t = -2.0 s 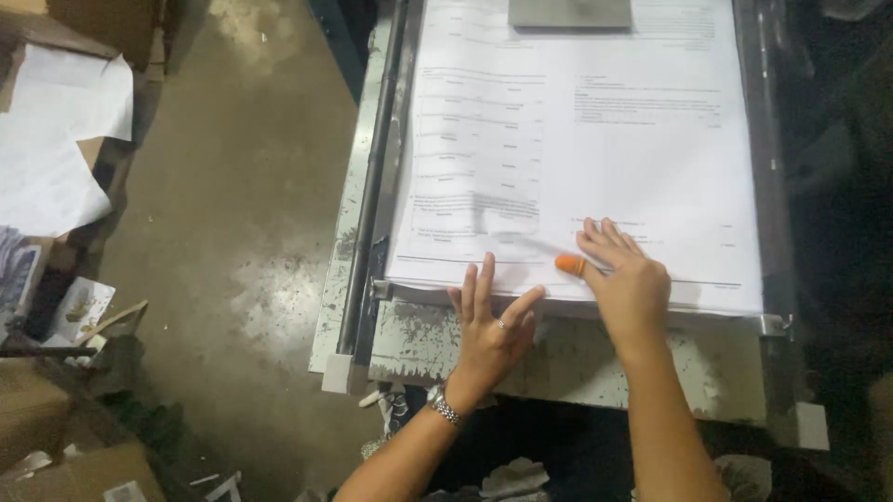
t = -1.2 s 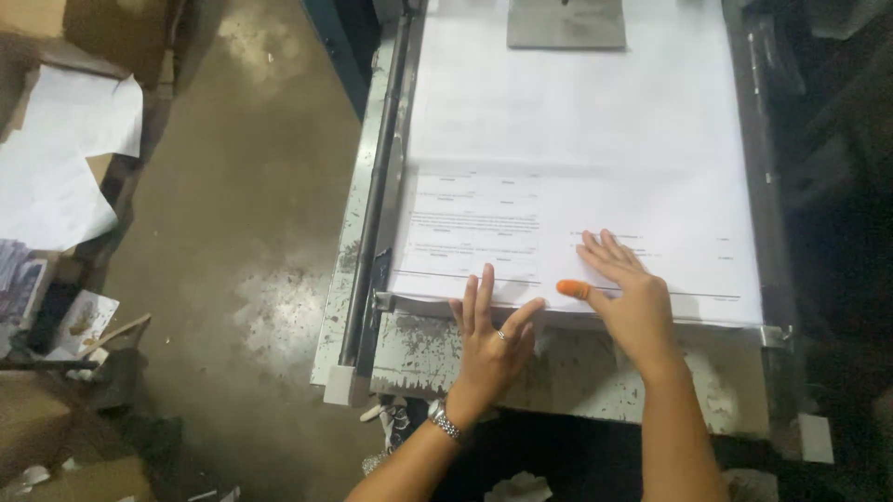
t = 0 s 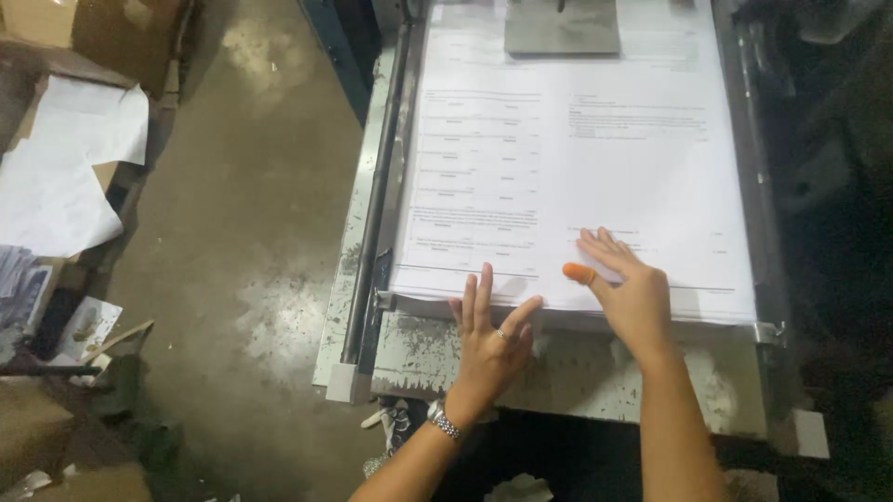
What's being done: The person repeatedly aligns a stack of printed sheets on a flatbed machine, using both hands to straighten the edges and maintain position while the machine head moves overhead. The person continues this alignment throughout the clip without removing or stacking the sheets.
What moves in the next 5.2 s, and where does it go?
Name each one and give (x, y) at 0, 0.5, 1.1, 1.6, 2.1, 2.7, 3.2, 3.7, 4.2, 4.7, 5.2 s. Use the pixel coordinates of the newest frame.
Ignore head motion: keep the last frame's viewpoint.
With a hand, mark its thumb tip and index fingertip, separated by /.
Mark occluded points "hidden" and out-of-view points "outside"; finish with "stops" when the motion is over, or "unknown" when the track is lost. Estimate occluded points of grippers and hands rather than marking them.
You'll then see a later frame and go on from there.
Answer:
right hand: (563, 270)/(574, 242) (556, 290)/(570, 250) (555, 286)/(571, 242) (550, 291)/(571, 243) (555, 293)/(568, 242) (558, 292)/(568, 242) (560, 259)/(567, 234) (564, 255)/(563, 242) (555, 264)/(565, 238) (558, 288)/(568, 237) (559, 264)/(565, 246)

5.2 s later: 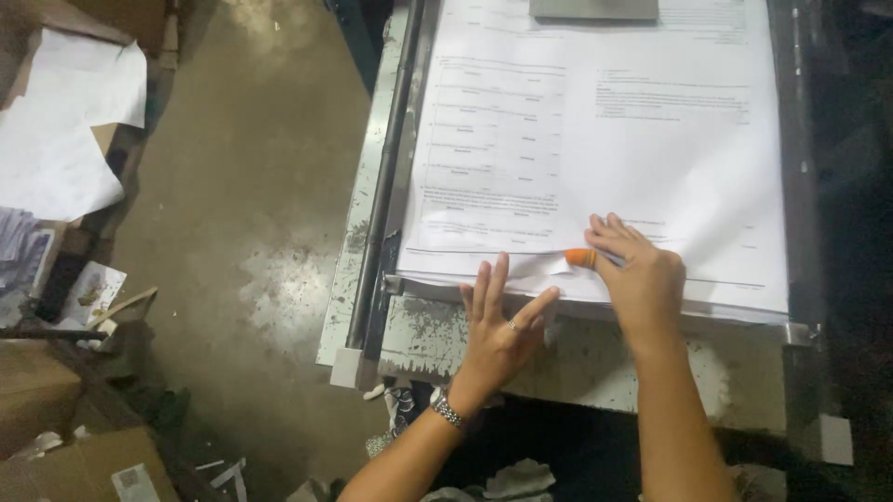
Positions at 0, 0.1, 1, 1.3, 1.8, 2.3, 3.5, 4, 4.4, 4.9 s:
right hand: (576, 252)/(583, 232) (578, 247)/(583, 227) (570, 274)/(584, 228) (579, 240)/(582, 216) (584, 244)/(587, 227) (578, 274)/(587, 235) (571, 272)/(583, 233) (570, 278)/(583, 235) (583, 256)/(584, 229) (597, 243)/(587, 230)

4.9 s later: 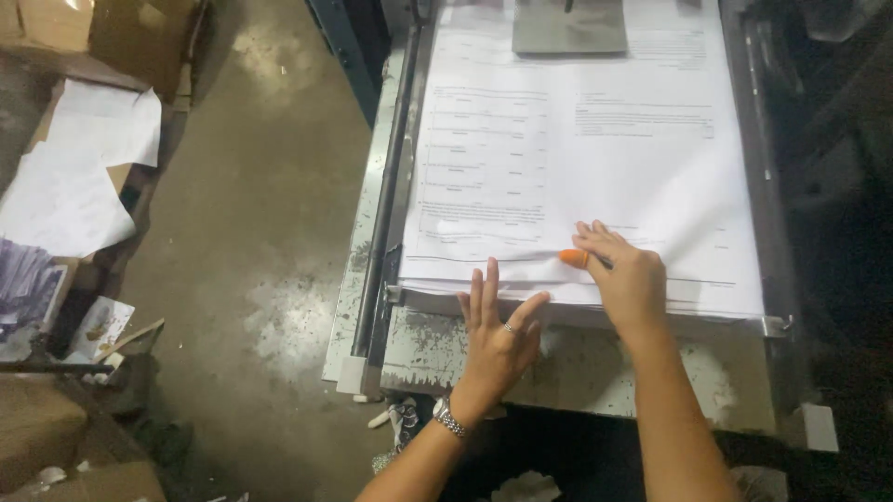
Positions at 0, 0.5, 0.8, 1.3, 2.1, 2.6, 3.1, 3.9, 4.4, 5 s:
right hand: (582, 251)/(572, 240) (578, 253)/(574, 244) (563, 281)/(573, 247) (563, 283)/(575, 245) (575, 258)/(575, 248) (571, 271)/(576, 250) (562, 274)/(569, 249) (579, 264)/(571, 255) (574, 264)/(572, 256) (582, 266)/(573, 250)

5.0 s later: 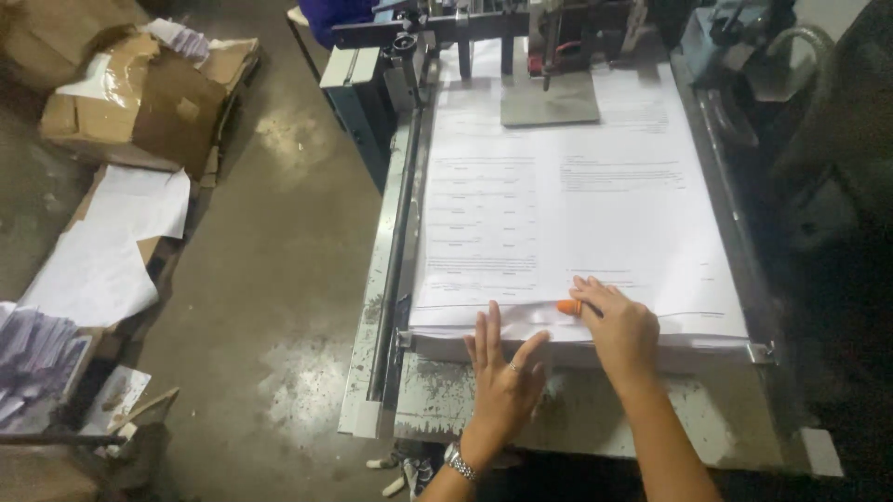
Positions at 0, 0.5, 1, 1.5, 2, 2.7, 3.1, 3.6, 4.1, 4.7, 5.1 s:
right hand: (579, 306)/(570, 292) (572, 304)/(570, 288) (577, 310)/(568, 296) (561, 321)/(566, 299) (577, 308)/(567, 298) (585, 308)/(575, 285) (579, 306)/(573, 295) (578, 305)/(570, 289) (558, 316)/(569, 286) (561, 311)/(569, 282) (564, 320)/(571, 283)

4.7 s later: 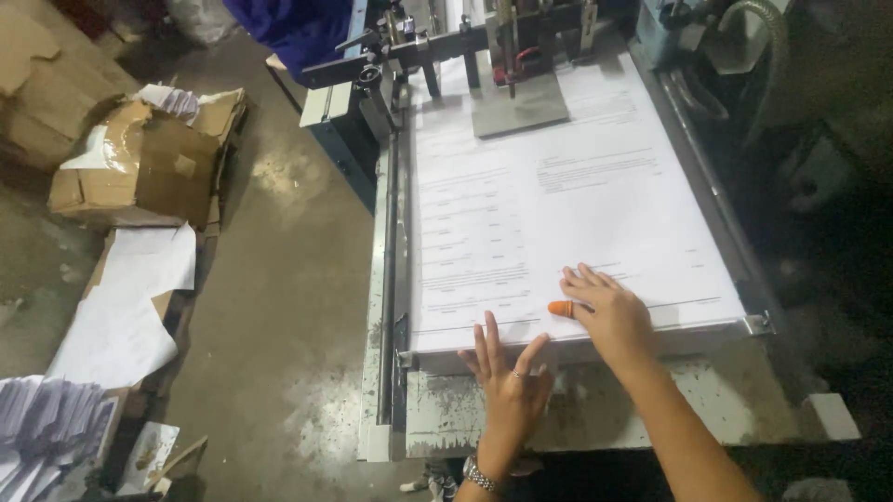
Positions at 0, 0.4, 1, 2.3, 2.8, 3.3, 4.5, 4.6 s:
right hand: (554, 312)/(558, 281) (558, 320)/(560, 282) (551, 324)/(558, 275) (558, 310)/(555, 277) (557, 319)/(557, 278) (558, 322)/(557, 286) (571, 298)/(558, 274) (558, 323)/(560, 273)

